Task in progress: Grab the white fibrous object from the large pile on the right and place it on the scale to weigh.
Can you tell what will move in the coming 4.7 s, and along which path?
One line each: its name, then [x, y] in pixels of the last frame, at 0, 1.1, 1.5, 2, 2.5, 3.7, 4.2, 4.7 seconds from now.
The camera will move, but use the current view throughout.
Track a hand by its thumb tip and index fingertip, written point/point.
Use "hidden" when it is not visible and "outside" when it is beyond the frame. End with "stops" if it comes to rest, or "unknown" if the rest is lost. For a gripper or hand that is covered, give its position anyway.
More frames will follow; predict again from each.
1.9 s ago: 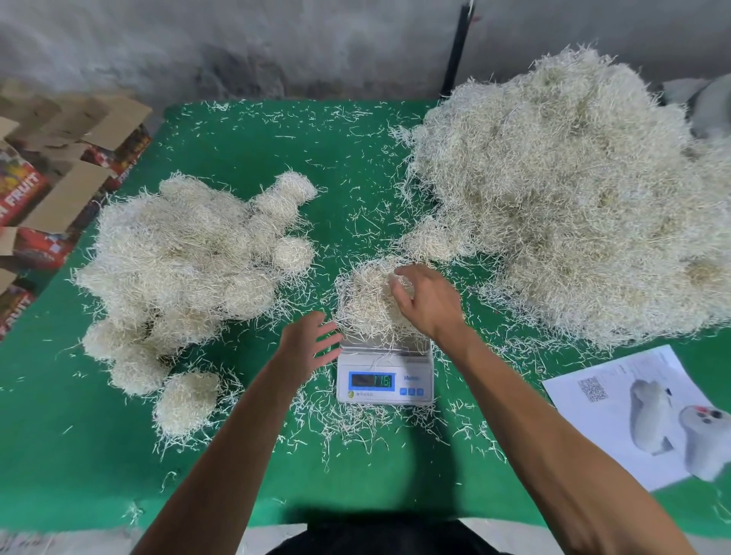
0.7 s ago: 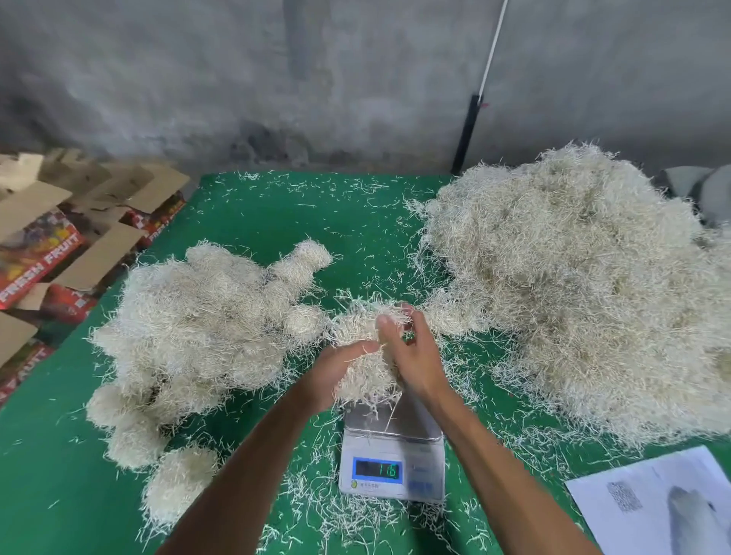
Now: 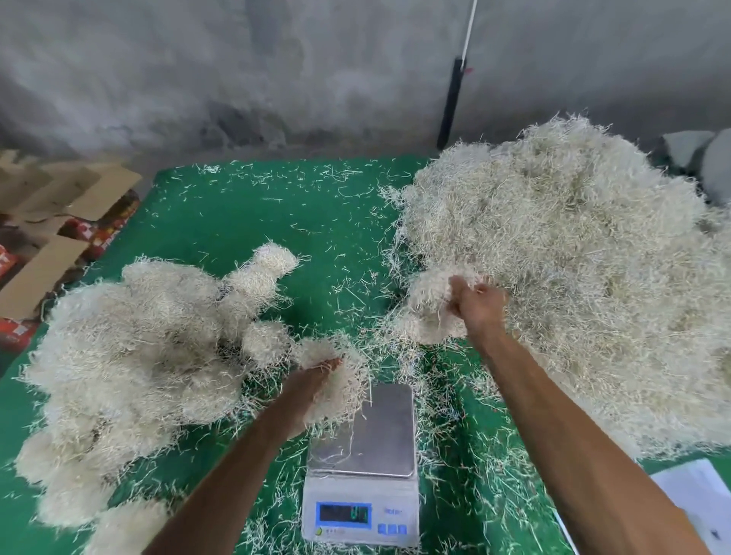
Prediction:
white fibrous bundle: [333, 381] [368, 415] [365, 415] [365, 415] [365, 415] [365, 415] [365, 415] [358, 425]
loose white fiber tuft: hidden hidden hidden hidden hidden [338, 367] [408, 341] [434, 347]
left hand: [341, 366]/[336, 371] [364, 429]/[345, 407] [345, 396]/[313, 428] [343, 381]/[315, 411] [354, 329]/[345, 352] [283, 384]/[280, 379] [249, 421]/[230, 409] [328, 394]/[319, 381]
right hand: [453, 278]/[457, 286] [428, 384]/[427, 377] [426, 374]/[423, 371] [425, 362]/[424, 355] [428, 290]/[438, 278] [386, 355]/[383, 359] [438, 365]/[443, 345] [464, 381]/[462, 361]

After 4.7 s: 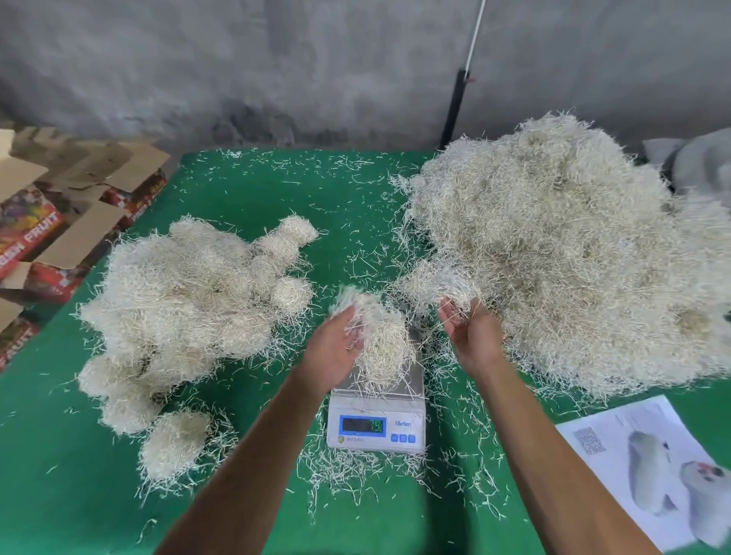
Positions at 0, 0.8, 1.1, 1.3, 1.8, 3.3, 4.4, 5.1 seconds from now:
loose white fiber tuft: [443, 285] [437, 291] [436, 291] [434, 294] [420, 285] [431, 287] hidden hidden
left hand: [358, 314]/[347, 313] [354, 326]/[336, 319] [357, 325]/[342, 321] [356, 323]/[342, 318] [415, 291]/[405, 289] [342, 320]/[317, 307] [380, 281]/[363, 269] [336, 280]/[320, 291]
right hand: [468, 309]/[466, 298] [469, 312]/[466, 305] [464, 312]/[462, 306] [459, 318]/[457, 310] [439, 281]/[440, 283] [462, 296]/[461, 292] [452, 327]/[458, 336] [454, 291]/[467, 294]

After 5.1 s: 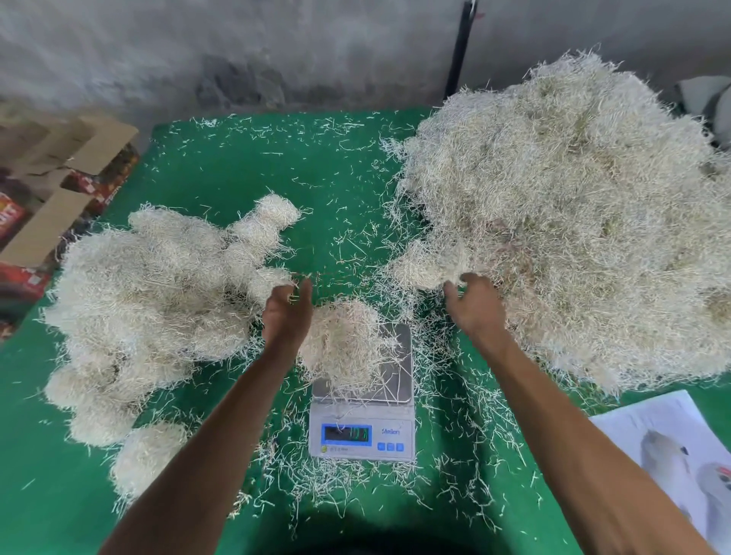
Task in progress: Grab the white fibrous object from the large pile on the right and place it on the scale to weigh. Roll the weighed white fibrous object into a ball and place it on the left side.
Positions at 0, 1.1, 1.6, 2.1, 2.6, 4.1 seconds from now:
white fibrous bundle: [344, 344] [279, 335] [217, 391] [199, 358] [163, 364] [208, 378]
left hand: [309, 278]/[295, 289] [304, 361]/[299, 357] [214, 373]/[207, 355] [234, 378]/[232, 359] [173, 366]/[177, 369] [316, 313]/[325, 321]
right hand: [447, 283]/[463, 284] [278, 329]/[278, 311] [184, 398]/[181, 379] [166, 350]/[176, 327] [132, 378]/[142, 365] [412, 278]/[401, 280]

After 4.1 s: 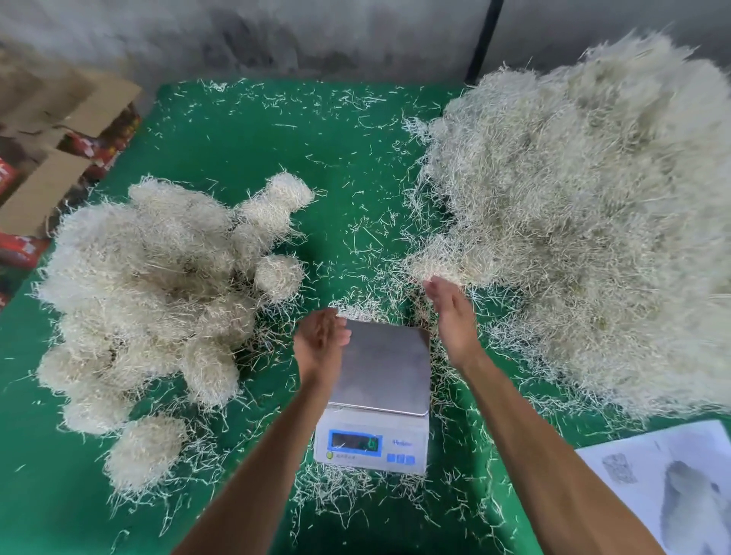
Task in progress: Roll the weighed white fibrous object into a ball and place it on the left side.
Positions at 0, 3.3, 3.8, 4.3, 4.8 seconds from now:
white fibrous bundle: [444, 263] [378, 283] [359, 292] [353, 324] [366, 345]
right hand: [438, 282]/[424, 281] [425, 231]/[415, 239] [349, 270]/[379, 245] [349, 329]/[372, 296] [353, 364]/[397, 334]

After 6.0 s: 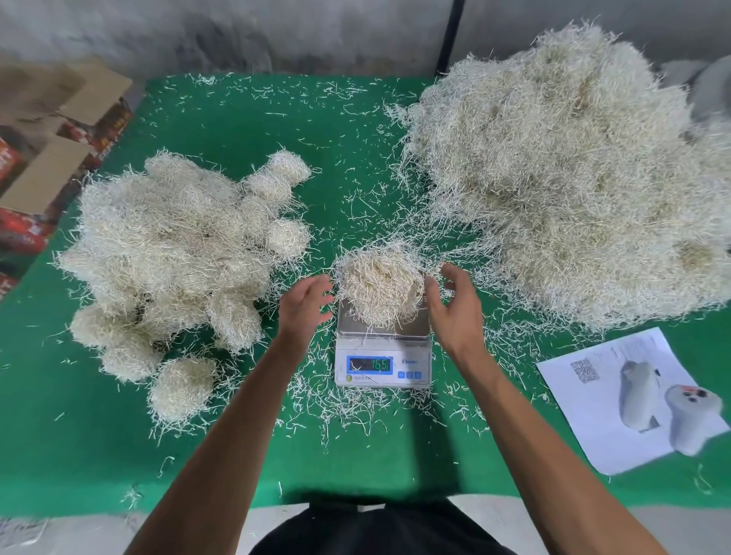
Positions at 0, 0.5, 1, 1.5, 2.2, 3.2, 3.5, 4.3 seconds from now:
small white fiber tuft: hidden hidden [408, 191] [415, 200] [456, 218] [462, 246] stops
left hand: [326, 280]/[328, 279] [398, 292]/[361, 240] [393, 277]/[372, 258] [425, 233]/[398, 212] [399, 234]/[385, 222] [370, 248]/[358, 239] [372, 249]/[353, 235] [393, 293]/[374, 274]
right hand: [430, 276]/[448, 264] [387, 258]/[408, 247] [437, 139]/[430, 143] [437, 166]/[435, 163] [471, 199]/[462, 202] [441, 258]/[439, 258] [371, 261]/[404, 240] [451, 71]/[452, 76]

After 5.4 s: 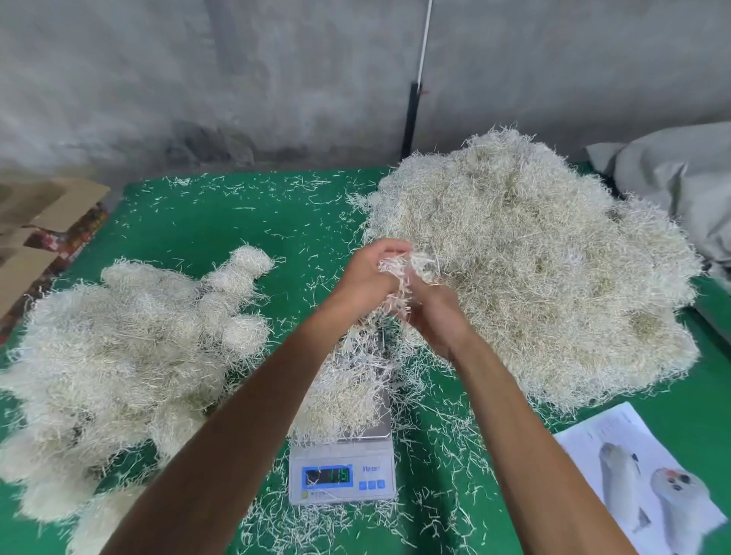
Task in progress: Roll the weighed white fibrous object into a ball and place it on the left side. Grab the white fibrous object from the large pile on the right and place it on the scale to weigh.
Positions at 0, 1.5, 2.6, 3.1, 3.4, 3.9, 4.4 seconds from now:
white fibrous bundle: [338, 391] [340, 397] [317, 395] [317, 395] [317, 395] [335, 395] [327, 398]
long white fiber tuft: [402, 280] [363, 359] [406, 301] [440, 324] [467, 364] [431, 279] hidden
left hand: [397, 285]/[407, 243] [336, 360]/[348, 336] [401, 355]/[380, 335] [319, 351]/[309, 337] [277, 344]/[261, 337] [310, 394]/[334, 347] [294, 392]/[288, 369]
right hand: [408, 269]/[397, 296] [353, 374]/[371, 333] [427, 278]/[427, 274] [457, 329]/[461, 331] [465, 386]/[470, 386] [466, 291]/[457, 292] [407, 375]/[401, 373]

